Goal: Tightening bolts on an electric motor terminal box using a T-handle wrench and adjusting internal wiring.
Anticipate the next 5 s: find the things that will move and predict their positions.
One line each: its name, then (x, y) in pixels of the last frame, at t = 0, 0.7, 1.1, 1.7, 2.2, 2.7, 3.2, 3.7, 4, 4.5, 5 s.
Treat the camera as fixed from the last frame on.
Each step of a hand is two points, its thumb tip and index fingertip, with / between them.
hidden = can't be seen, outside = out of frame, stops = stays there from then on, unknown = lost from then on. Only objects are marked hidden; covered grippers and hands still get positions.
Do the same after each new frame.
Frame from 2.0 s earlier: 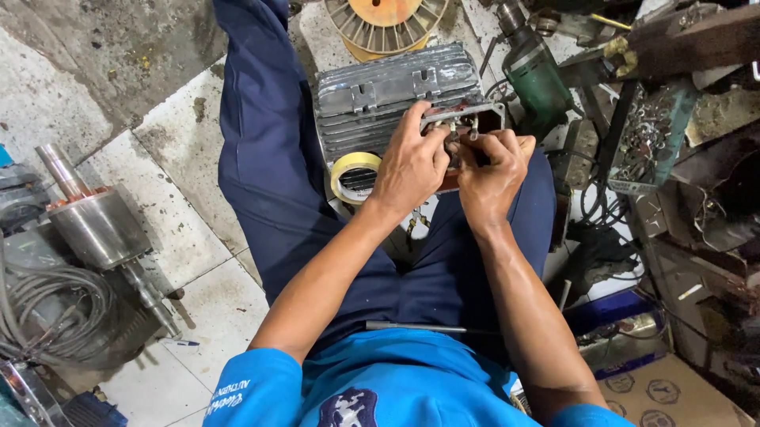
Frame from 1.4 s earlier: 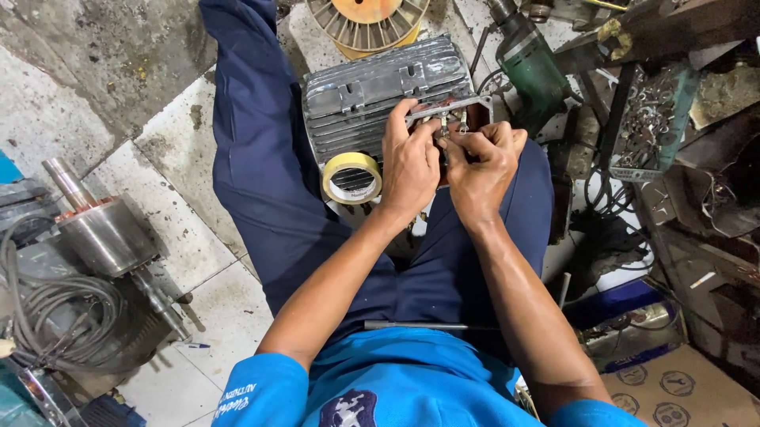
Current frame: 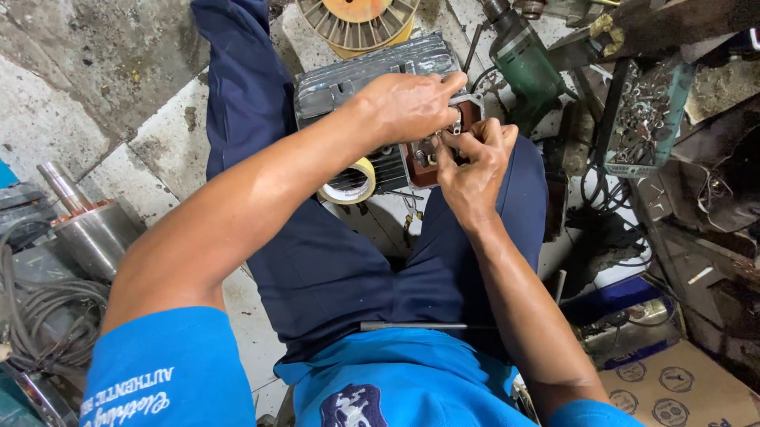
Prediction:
left hand: (429, 112)/(429, 114) (421, 120)/(428, 119) (417, 117)/(426, 116) (430, 108)/(428, 109) (431, 109)/(429, 110) (425, 118)/(424, 114) (414, 122)/(437, 129) (424, 126)/(418, 131) (429, 124)/(428, 117) (438, 122)/(429, 121) (436, 112)/(431, 118)
right hand: (437, 143)/(441, 139) (437, 142)/(442, 137) (437, 142)/(440, 138) (443, 136)/(476, 135) (444, 139)/(486, 101) (444, 143)/(482, 104) (444, 144)/(481, 105) (448, 141)/(483, 103) (446, 136)/(478, 100) (439, 132)/(480, 98) (443, 124)/(481, 96)

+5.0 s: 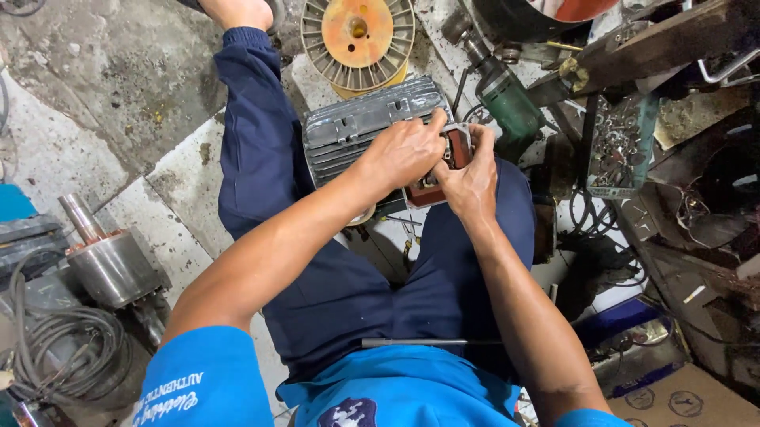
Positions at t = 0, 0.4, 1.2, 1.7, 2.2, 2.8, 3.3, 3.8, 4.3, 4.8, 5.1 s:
left hand: (428, 141)/(424, 146) (426, 138)/(422, 144) (429, 140)/(428, 141) (428, 140)/(423, 143) (424, 136)/(425, 145) (423, 128)/(428, 141) (407, 141)/(414, 138) (409, 141)/(422, 138) (424, 146)/(436, 141) (434, 147)/(436, 147) (435, 141)/(431, 145)
right hand: (434, 150)/(467, 126) (436, 157)/(467, 128) (434, 159)/(463, 129) (431, 154)/(446, 160) (431, 150)/(433, 153) (423, 158)/(435, 152) (419, 148)/(427, 144) (421, 145)/(430, 144) (436, 157)/(445, 160) stops

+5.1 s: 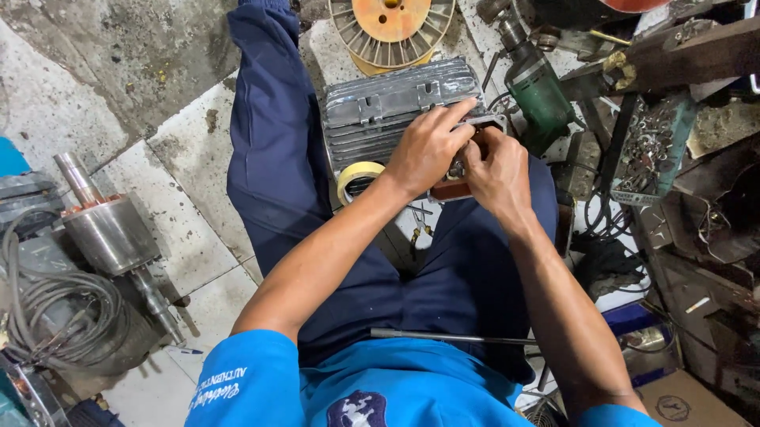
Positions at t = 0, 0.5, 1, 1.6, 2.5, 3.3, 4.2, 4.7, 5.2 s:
roll of yellow tape: (363, 185) (363, 185) (363, 185) (380, 213) (397, 206) stops
left hand: (469, 129)/(463, 134) (473, 128)/(464, 133) (477, 134)/(467, 133) (459, 123)/(463, 128) (432, 132)/(460, 121) (457, 115)/(456, 133) (448, 125)/(446, 127) stops

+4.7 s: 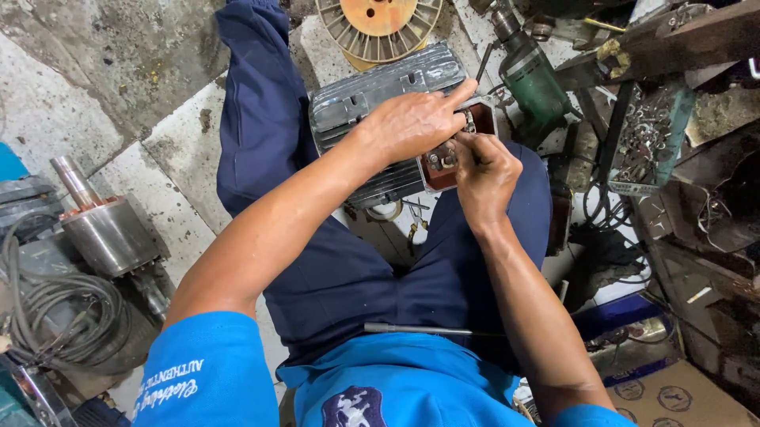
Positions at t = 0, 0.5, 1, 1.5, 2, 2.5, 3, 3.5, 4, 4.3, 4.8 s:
short motor wire with metal ring terminal: hidden hidden (449, 140) (455, 141) (460, 142) (460, 141) (458, 138) (456, 135) (453, 131) (449, 125) (448, 126)
left hand: (440, 120)/(438, 122) (441, 122)/(433, 125) (437, 121)/(435, 127) (443, 120)/(438, 125) (447, 123)/(440, 119) (443, 121)/(432, 130) (445, 117)/(439, 125) (440, 116)/(434, 124) (432, 119)/(454, 125) (427, 126)/(434, 115) (424, 133)/(443, 127)
right hand: (457, 145)/(459, 136) (457, 145)/(455, 138) (457, 147)/(457, 140) (462, 145)/(461, 141) (465, 147)/(463, 144) (468, 145)/(465, 143) (466, 147)/(463, 144) (462, 150)/(465, 135) (452, 145)/(458, 129) (454, 137)/(456, 127) (444, 136)/(447, 125)

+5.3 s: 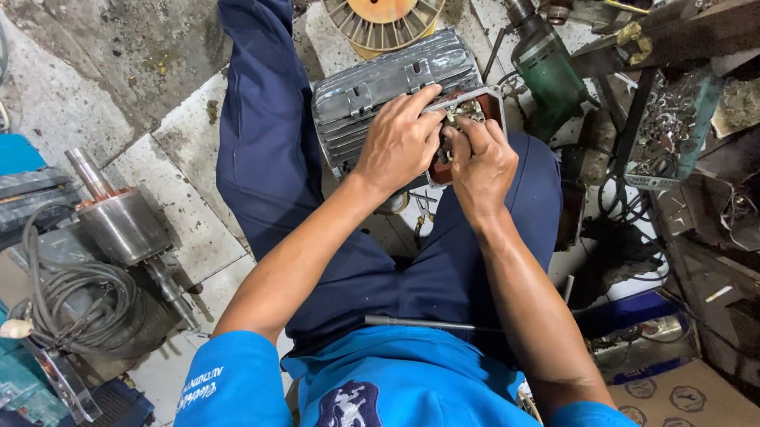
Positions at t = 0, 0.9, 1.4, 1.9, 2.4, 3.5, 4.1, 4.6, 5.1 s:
short motor wire with metal ring terminal: (450, 119) (459, 131) hidden hidden hidden (458, 130) hidden hidden (457, 123)
left hand: (434, 123)/(442, 117) (454, 114)/(446, 117) (449, 108)/(440, 117) (447, 110)/(442, 116) (446, 113)/(437, 121) (444, 111)/(442, 110) (439, 107)/(441, 109) (438, 110)/(444, 109) (445, 117)/(446, 116)
right hand: (445, 128)/(453, 119) (453, 140)/(465, 129) (459, 138)/(463, 134) (458, 140)/(460, 129) (456, 137)/(458, 132) (455, 143)/(457, 135) (459, 143)/(458, 135) (466, 138)/(465, 132) (468, 139)/(466, 128)

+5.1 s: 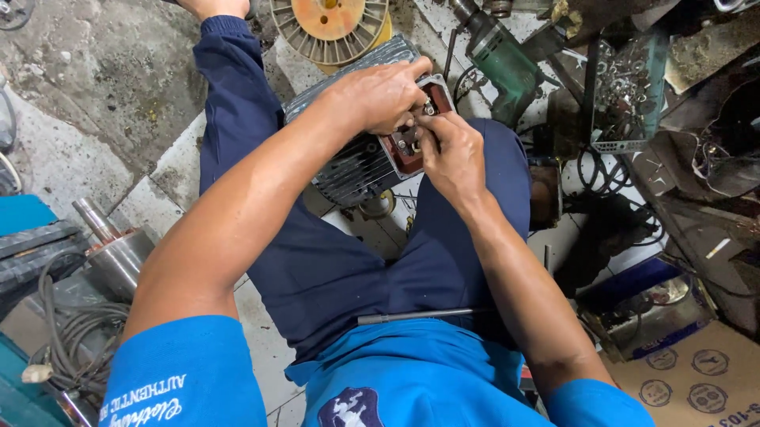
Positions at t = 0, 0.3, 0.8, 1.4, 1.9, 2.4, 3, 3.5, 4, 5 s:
left hand: (403, 116)/(404, 115) (404, 121)/(406, 110) (411, 135)/(403, 119) (410, 131)/(407, 122) (411, 124)/(409, 118) (399, 118)/(407, 112) (402, 110)/(407, 111) (400, 113)/(402, 111) (396, 116)/(403, 119) (401, 122)/(402, 115)

